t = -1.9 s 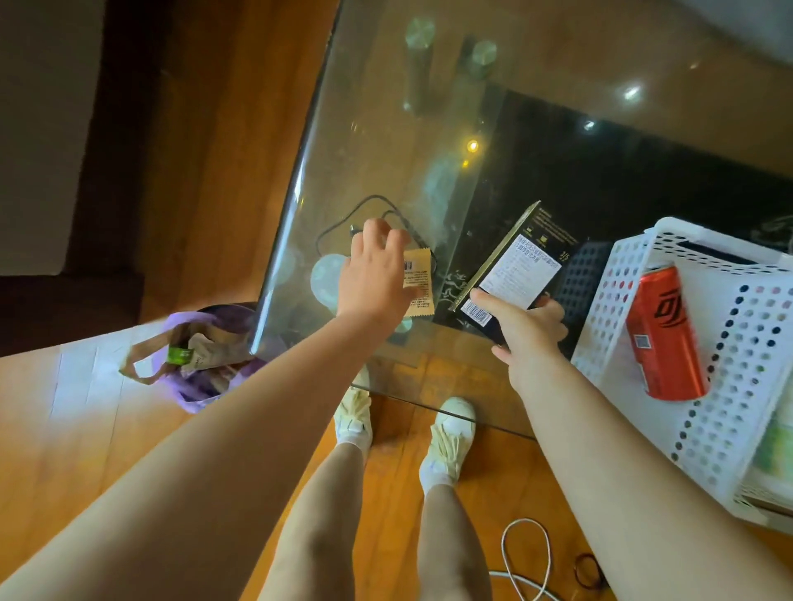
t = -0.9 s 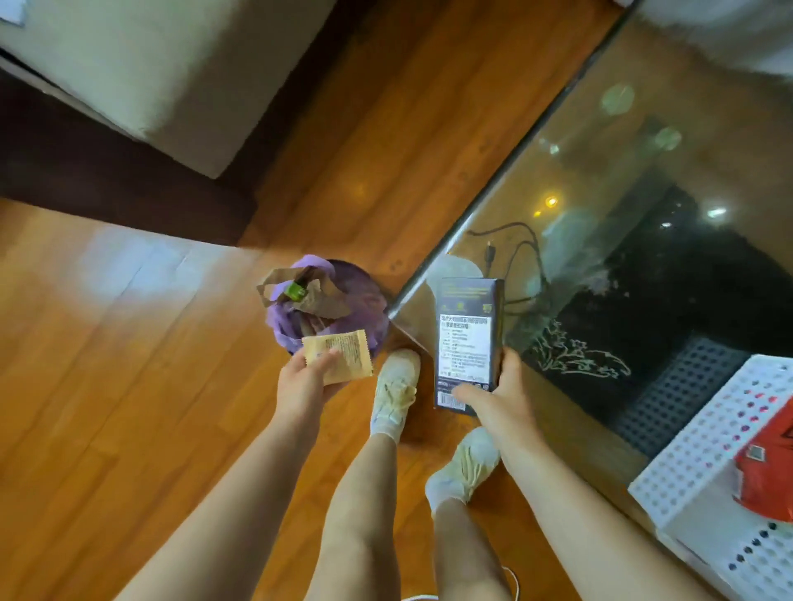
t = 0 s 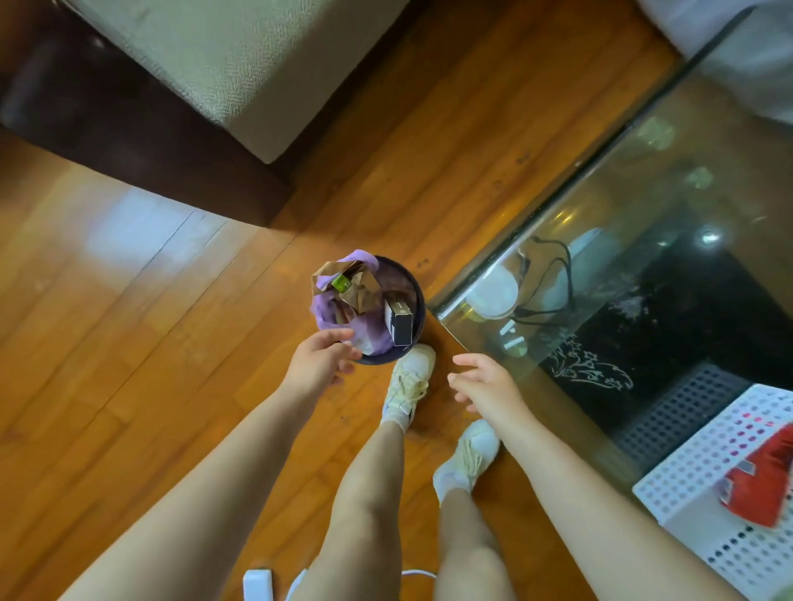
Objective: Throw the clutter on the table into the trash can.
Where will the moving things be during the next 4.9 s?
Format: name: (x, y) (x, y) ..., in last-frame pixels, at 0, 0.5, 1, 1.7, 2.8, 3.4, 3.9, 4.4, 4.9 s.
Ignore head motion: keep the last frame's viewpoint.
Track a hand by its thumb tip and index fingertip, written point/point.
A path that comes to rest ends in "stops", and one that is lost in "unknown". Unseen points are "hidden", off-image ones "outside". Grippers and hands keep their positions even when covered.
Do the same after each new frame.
red soda can: (761, 478) (761, 478) (761, 478) (736, 455) (544, 474) (323, 349) (344, 326) (348, 332) (332, 331)
paper cup with black lid: outside outside outside outside (691, 480) (378, 303) (368, 290) (378, 286) (378, 301)
left hand: (348, 347)/(355, 334) (514, 392)/(528, 395) (769, 530)/(748, 502) (776, 452)/(715, 425) (572, 469)/(497, 385) (344, 356)/(295, 328) (363, 332)/(330, 312) (362, 327)/(335, 313) (351, 336)/(321, 318)
right hand: (448, 374)/(448, 357) (595, 463)/(591, 447) outside outside (676, 507)/outside (364, 328)/(386, 245) (366, 320)/(369, 260) (377, 308)/(386, 256) (391, 314)/(396, 268)

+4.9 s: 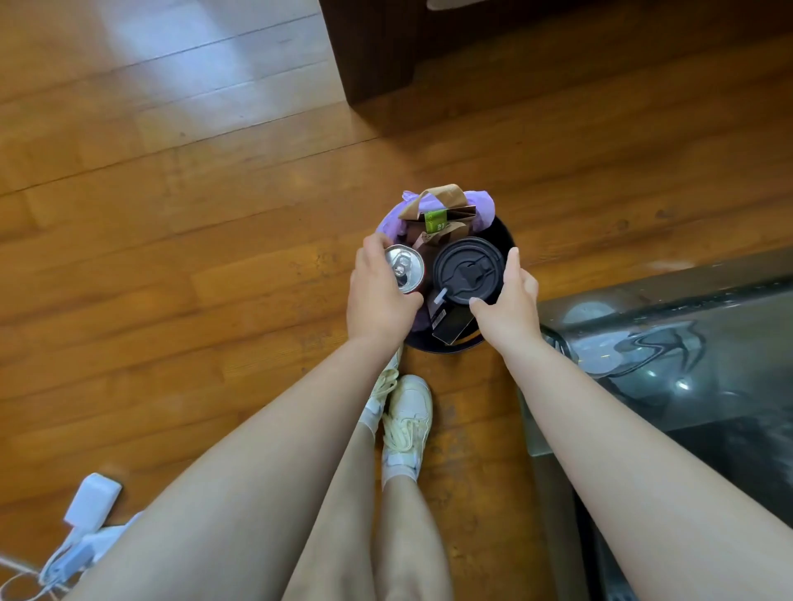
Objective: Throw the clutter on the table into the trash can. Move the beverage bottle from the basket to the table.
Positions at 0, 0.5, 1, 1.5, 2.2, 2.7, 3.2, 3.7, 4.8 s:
red soda can: (405, 274) (420, 277) (431, 280) (431, 280) hidden hidden hidden hidden hidden
paper cup with black lid: (468, 271) (476, 277) (490, 293) (490, 293) hidden hidden hidden hidden hidden
left hand: (415, 294)/(392, 248) (426, 300)/(405, 243) (321, 413)/(313, 377) outside outside unknown
right hand: (477, 297)/(518, 244) (480, 304)/(518, 247) (497, 448)/(487, 403) outside unknown

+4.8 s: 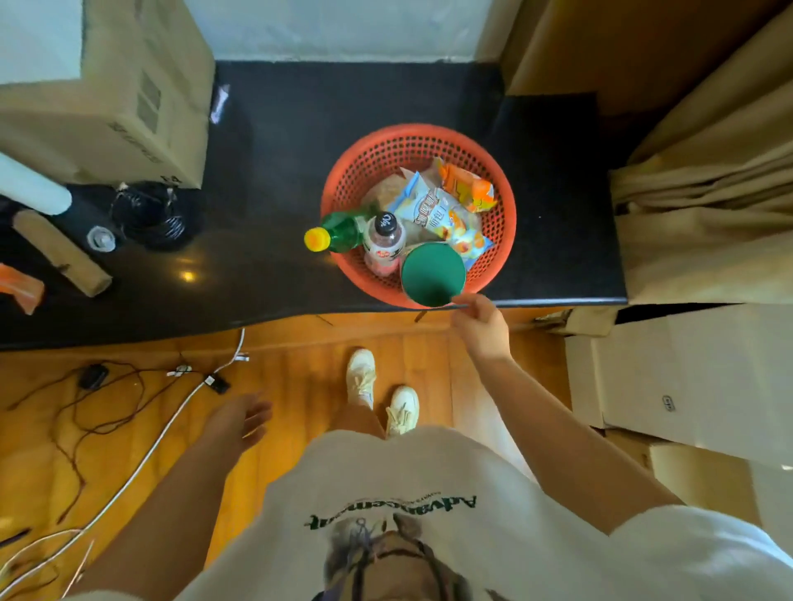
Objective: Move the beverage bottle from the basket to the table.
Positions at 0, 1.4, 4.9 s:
green Sprite bottle with yellow cap: (341, 232) (291, 124) hidden
white and pink bottle with black cap: (384, 243) (391, 192) hidden
left hand: (259, 396)/(273, 397) (300, 124)/(293, 112) unknown
right hand: (456, 317)/(452, 303) (374, 190)/(404, 164) unknown

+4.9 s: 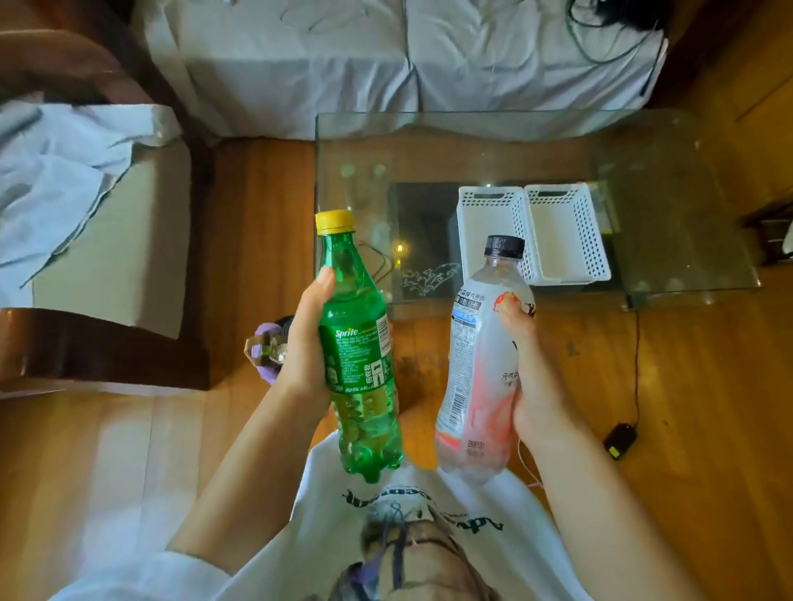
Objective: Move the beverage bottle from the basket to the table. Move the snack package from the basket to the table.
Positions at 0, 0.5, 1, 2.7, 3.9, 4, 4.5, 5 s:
green Sprite bottle with yellow cap: (356, 353) (373, 162) (360, 173) (358, 180) hidden hidden hidden hidden
white and pink bottle with black cap: (484, 366) (451, 162) (406, 164) (400, 177) hidden hidden hidden hidden
left hand: (338, 274)/(374, 296) (390, 131)/(377, 145) (377, 182)/(354, 162) (330, 229)/(332, 235) outside outside outside outside
right hand: (485, 296)/(467, 293) (434, 140)/(451, 133) (393, 175)/(404, 153) (397, 208)/(398, 214) (196, 482)/(203, 483) (169, 509)/(175, 510) outside outside

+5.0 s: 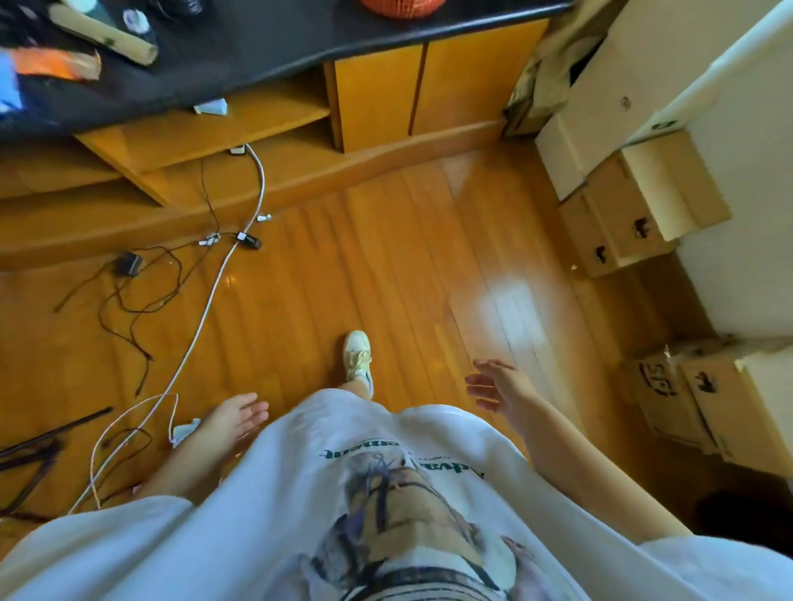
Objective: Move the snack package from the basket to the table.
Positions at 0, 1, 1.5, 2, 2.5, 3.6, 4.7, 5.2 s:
long light blue snack package: hidden outside outside outside outside outside (521, 114) (420, 397)
orange snack bag: hidden outside outside outside outside outside (477, 217) (308, 466)
left hand: (252, 397)/(260, 395) (359, 92)/(359, 106) (312, 65)/(318, 78) outside outside outside (568, 115)/(534, 145) (465, 437)/(417, 426)
right hand: (476, 365)/(473, 366) (516, 131)/(511, 132) outside/(472, 5) outside outside outside (479, 184)/(504, 214) (302, 454)/(318, 496)

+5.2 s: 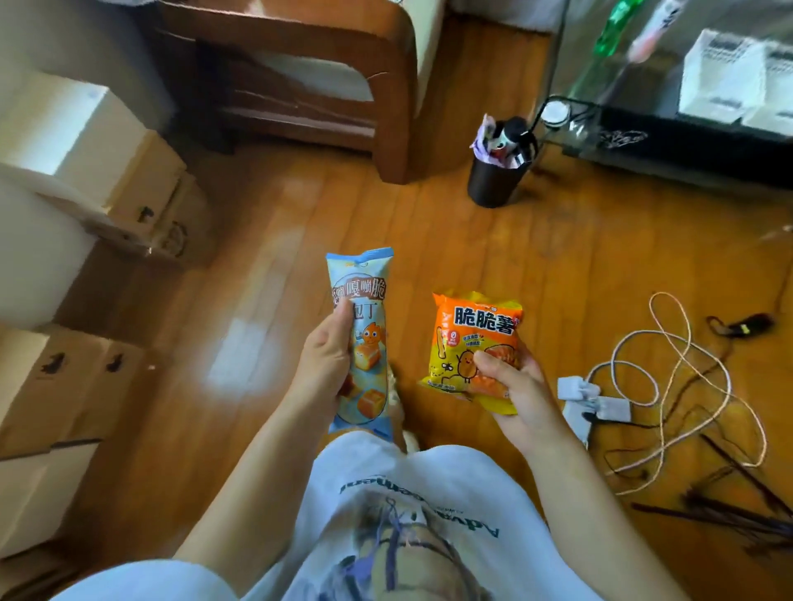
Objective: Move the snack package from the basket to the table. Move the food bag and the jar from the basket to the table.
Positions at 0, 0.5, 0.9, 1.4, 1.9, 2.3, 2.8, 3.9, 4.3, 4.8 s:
long light blue snack package: (362, 343) (509, 144) (638, 82) outside outside outside (617, 64) (618, 58) (618, 58) hidden
orange snack bag: (475, 349) (606, 174) (720, 136) outside outside outside (654, 75) (664, 48) (664, 48) hidden
left hand: (349, 295)/(379, 324) (510, 96)/(523, 138) (646, 39)/(652, 81) outside outside outside (608, 56)/(617, 64) (644, 38)/(641, 46) (648, 100)/(649, 102) (662, 230)/(657, 237)
right hand: (472, 360)/(476, 325) (610, 169)/(617, 148) (724, 128)/(740, 115) outside outside outside (655, 64)/(658, 72) (700, 28)/(688, 36) (656, 41)/(653, 46) (597, 105)/(598, 109)

